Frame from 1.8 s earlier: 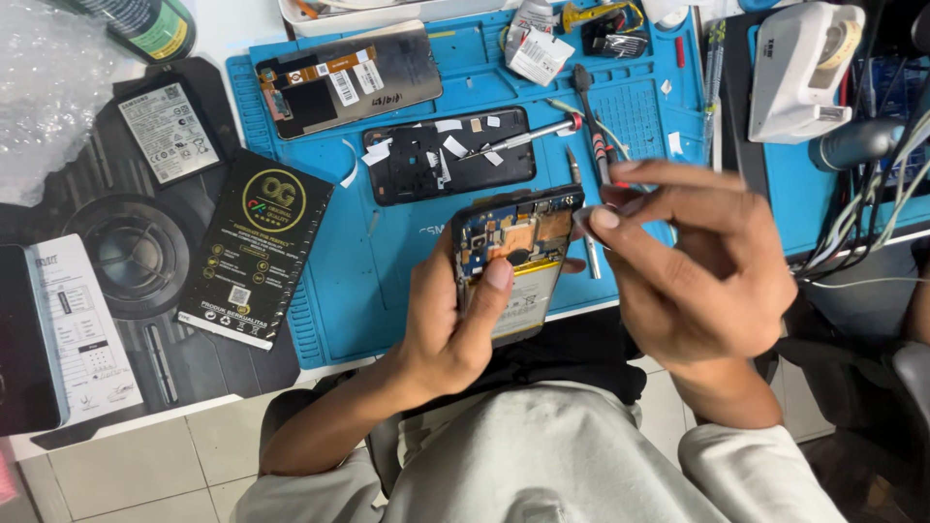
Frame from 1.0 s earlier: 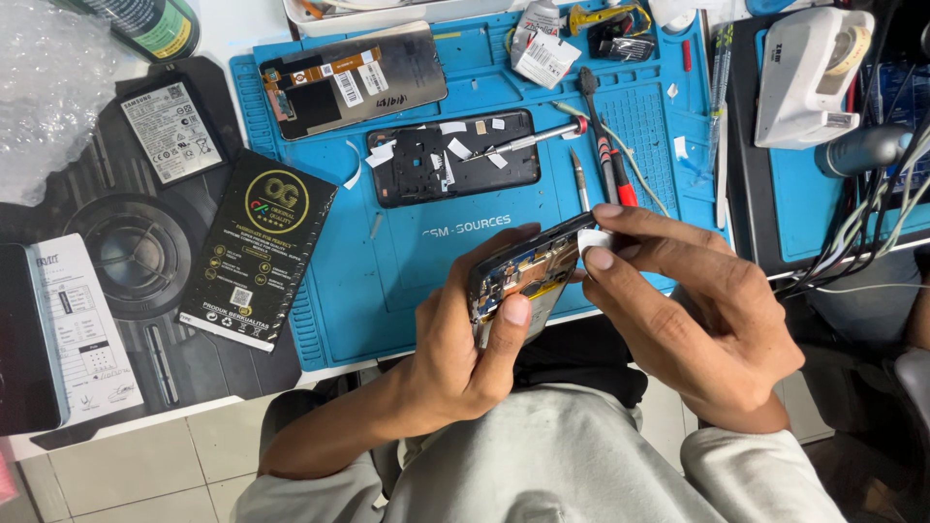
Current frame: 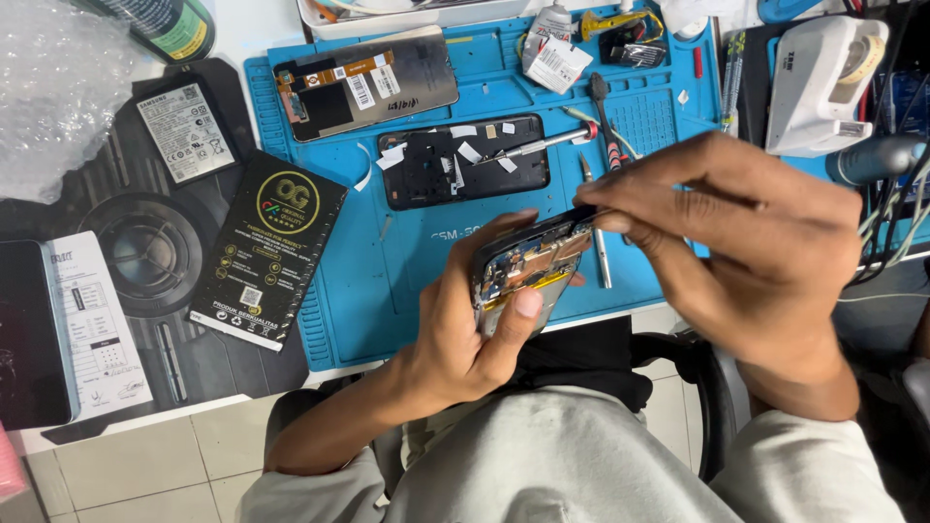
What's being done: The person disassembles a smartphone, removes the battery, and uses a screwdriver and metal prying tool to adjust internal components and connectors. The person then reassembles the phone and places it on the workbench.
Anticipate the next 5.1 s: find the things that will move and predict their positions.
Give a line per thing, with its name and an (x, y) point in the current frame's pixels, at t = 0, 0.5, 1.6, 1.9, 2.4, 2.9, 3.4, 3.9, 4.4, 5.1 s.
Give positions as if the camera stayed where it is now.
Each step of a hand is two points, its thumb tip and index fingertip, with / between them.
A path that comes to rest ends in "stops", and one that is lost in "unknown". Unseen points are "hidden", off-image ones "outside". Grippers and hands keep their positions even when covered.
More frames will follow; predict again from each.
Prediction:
opened smartphone with exposed circuit board: (535, 267) (530, 229) (518, 267) (531, 311) (542, 307) (541, 313) (547, 312) (546, 308) (543, 309) (548, 286)
small white prying pick: hidden hidden hidden (559, 226) (539, 243) stops
long metal tweezers: (719, 167) (719, 167) (719, 167) (719, 167) (706, 151) (698, 141) (693, 134) (739, 183) (734, 218) (724, 281)
long clear plastic sleeve: (731, 84) (731, 84) (731, 84) (731, 84) (731, 84) (706, 88) (669, 116) stops
left hand: (535, 296)/(520, 224) (553, 269)/(493, 190) (509, 286)/(506, 269) (526, 340)/(489, 277) (538, 348)/(538, 378) (531, 323)/(541, 379) (535, 326)/(547, 377) (535, 336)/(541, 382) (531, 323)/(538, 376) (595, 296)/(639, 319)
right hand: (610, 203)/(599, 176) (592, 182)/(585, 157) (590, 251)/(589, 235) (563, 222)/(558, 201) (713, 137)/(712, 123) (713, 151)/(729, 144) (700, 157)/(713, 111) (755, 135)/(757, 125) (684, 276)/(662, 261) (689, 322)/(666, 293)

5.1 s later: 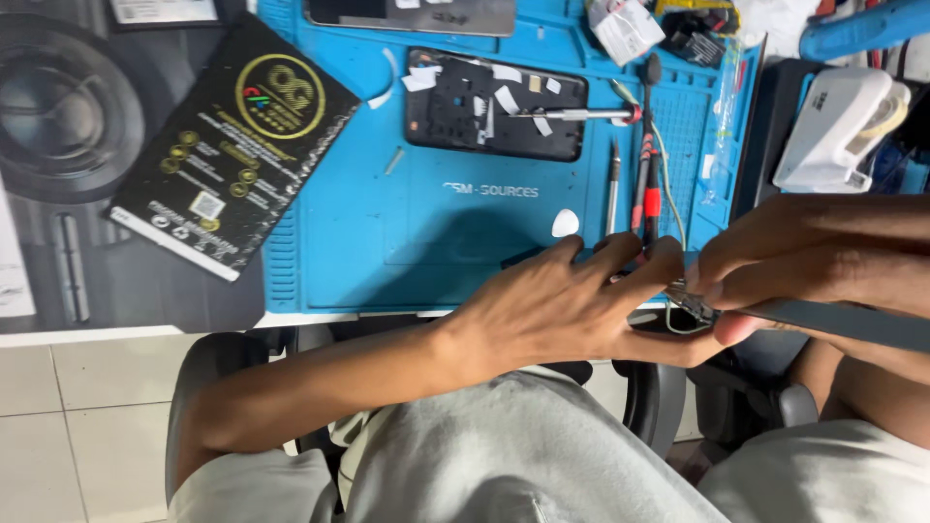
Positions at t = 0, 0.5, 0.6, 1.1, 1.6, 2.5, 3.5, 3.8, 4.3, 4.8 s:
opened smartphone with exposed circuit board: (610, 276) (638, 272) (631, 269) (619, 265) (621, 262) (631, 267) (630, 262) (637, 259) stops
long metal tweezers: (828, 320) (863, 353) (864, 344) (849, 366) (834, 392) (860, 396) (812, 402) (843, 389) stops
left hand: (654, 297)/(731, 339) (676, 296)/(756, 332) (681, 303)/(756, 333) (690, 322)/(740, 326) (681, 314)/(728, 324) (683, 347)/(746, 359) (695, 326)/(729, 320) (693, 321)/(765, 334) (696, 330)/(755, 330) (692, 325)/(756, 334)
right hand: (739, 343)/(720, 309) (788, 344)/(729, 303) (785, 345)/(726, 308) (788, 346)/(721, 308) (766, 336)/(706, 317) (784, 373)/(758, 346) (789, 350)/(708, 332) (789, 354)/(740, 324) (789, 357)/(713, 325) (803, 335)/(730, 321)

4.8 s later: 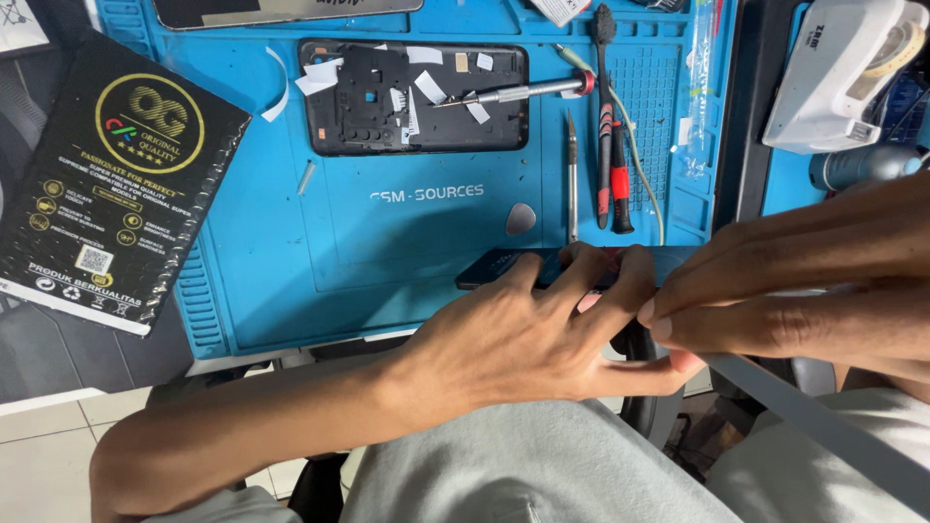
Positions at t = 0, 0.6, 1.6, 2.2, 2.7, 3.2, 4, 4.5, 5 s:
opened smartphone with exposed circuit board: (577, 269) (576, 269) (576, 270) (575, 269) (578, 268) (578, 268) (587, 270) (602, 270) (563, 233)
long metal tweezers: (799, 411) (800, 416) (800, 415) (803, 410) (806, 413) (806, 413) (858, 424) (893, 237) (742, 259)
left hand: (640, 335)/(705, 343) (647, 345)/(716, 348) (644, 340)/(704, 342) (644, 340)/(710, 345) (643, 343)/(704, 344) (641, 341)/(705, 341) (628, 326)/(706, 338) (547, 268)/(615, 289) (520, 251)/(521, 191)
right hand: (750, 347)/(668, 338) (743, 365)/(670, 338) (745, 369)/(661, 339) (717, 340)/(680, 315) (743, 369)/(666, 338) (751, 371)/(673, 335) (746, 395)/(739, 356) (823, 267)/(815, 231) (629, 255)/(659, 205)

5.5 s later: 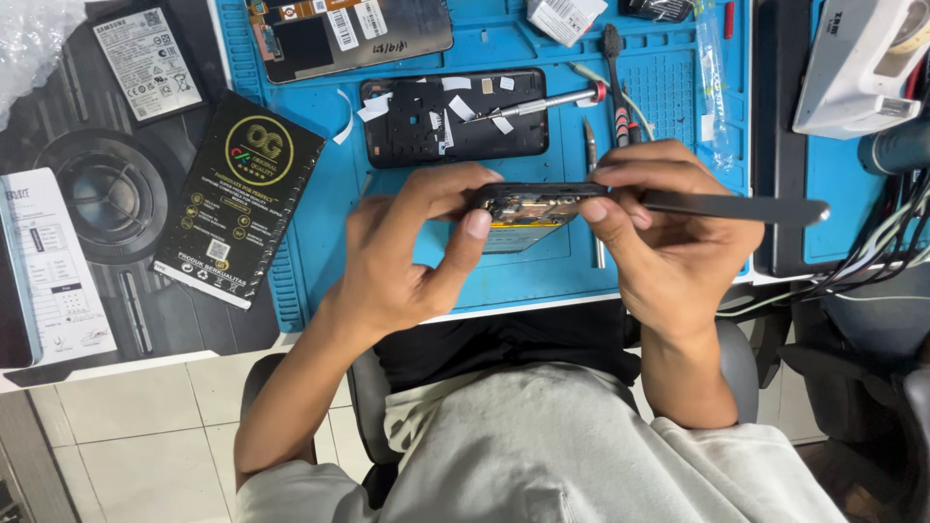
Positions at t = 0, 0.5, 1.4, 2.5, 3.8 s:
opened smartphone with exposed circuit board: (535, 212) (514, 199) (524, 209) (530, 259) (537, 247)
long metal tweezers: (712, 206) (672, 171) (698, 131) (719, 183) (665, 345)
left hand: (485, 208)/(478, 172) (476, 185)/(463, 157) (501, 214)/(469, 143) (505, 270)/(447, 196) (512, 284)/(481, 241)
right hand: (583, 198)/(606, 181) (564, 180)/(585, 152) (559, 183)/(575, 164) (560, 248)/(581, 236) (550, 230)/(573, 221)

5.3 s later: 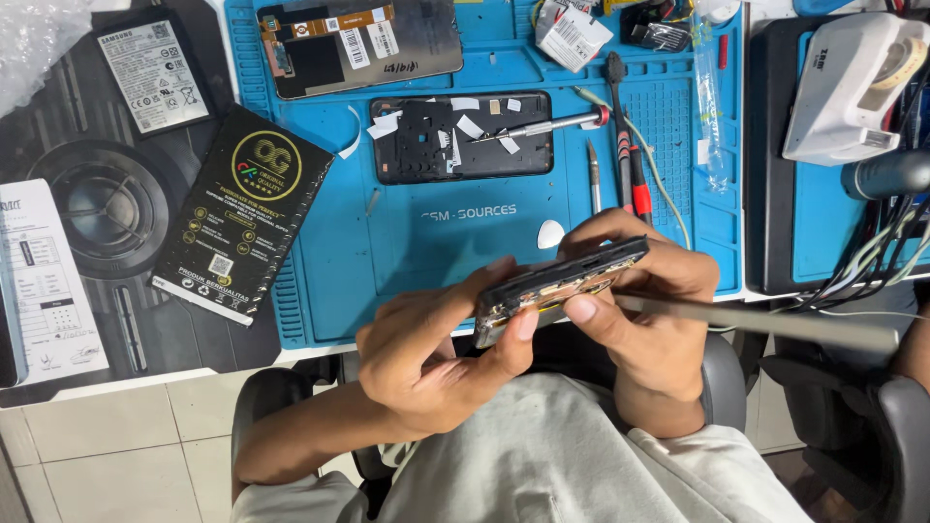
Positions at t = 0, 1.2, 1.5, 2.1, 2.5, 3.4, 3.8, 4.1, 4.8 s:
opened smartphone with exposed circuit board: (555, 288) (537, 270) (536, 271) (530, 264) (531, 273) (537, 285) (555, 308) (556, 308) (535, 283)
long metal tweezers: (741, 318) (731, 277) (730, 270) (724, 276) (728, 262) (756, 304) (764, 345) (764, 350) (747, 325)
left hand: (531, 312)/(495, 264) (503, 288)/(489, 246) (511, 290)/(491, 247) (506, 284)/(486, 240) (512, 292)/(487, 254) (499, 310)/(472, 267) (515, 336)/(491, 298) (519, 335)/(499, 294) (504, 304)/(476, 257)
right hand: (567, 295)/(573, 274) (553, 273)/(565, 258) (553, 274)/(564, 249) (555, 268)/(559, 242) (547, 277)/(567, 269) (581, 296)/(575, 266) (590, 313)/(592, 284) (586, 305)/(582, 292) (586, 288)/(576, 252)

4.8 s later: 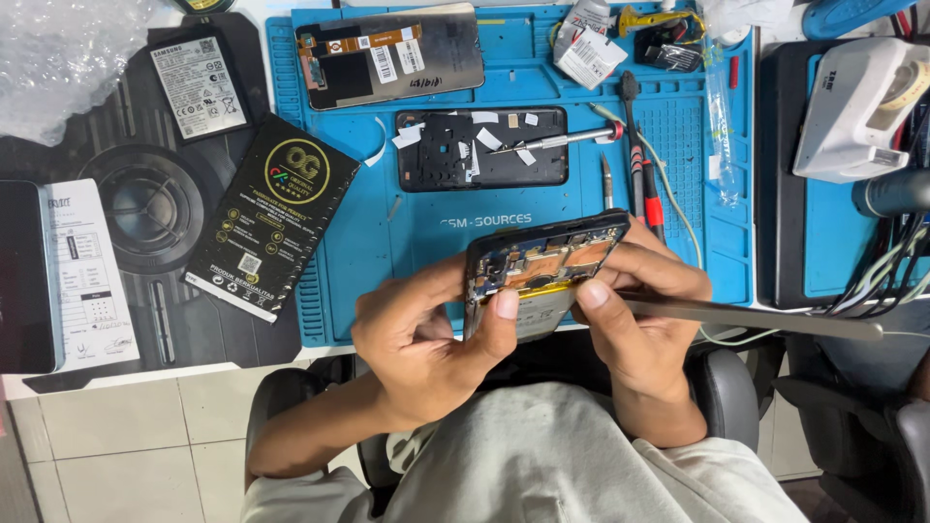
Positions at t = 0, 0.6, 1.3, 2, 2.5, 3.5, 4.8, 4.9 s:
opened smartphone with exposed circuit board: (541, 276) (547, 266) (569, 245) (562, 236) (550, 234) (534, 233) (544, 241) (545, 241)
long metal tweezers: (741, 317) (730, 310) (713, 272) (708, 237) (794, 246) (616, 240) (612, 334) (610, 331)
left hand: (511, 294)/(486, 250) (522, 286)/(495, 243) (549, 252)/(535, 214) (541, 245)/(532, 196) (536, 246)/(519, 182) (516, 243)/(489, 176) (528, 260)/(501, 203) (527, 261)/(501, 207)
right hand: (589, 282)/(580, 250) (587, 259)/(588, 236) (583, 242)/(607, 201) (572, 238)/(592, 213) (782, 223)/(693, 204) (585, 255)/(598, 221) (575, 238)/(600, 235) (575, 239)/(599, 232)

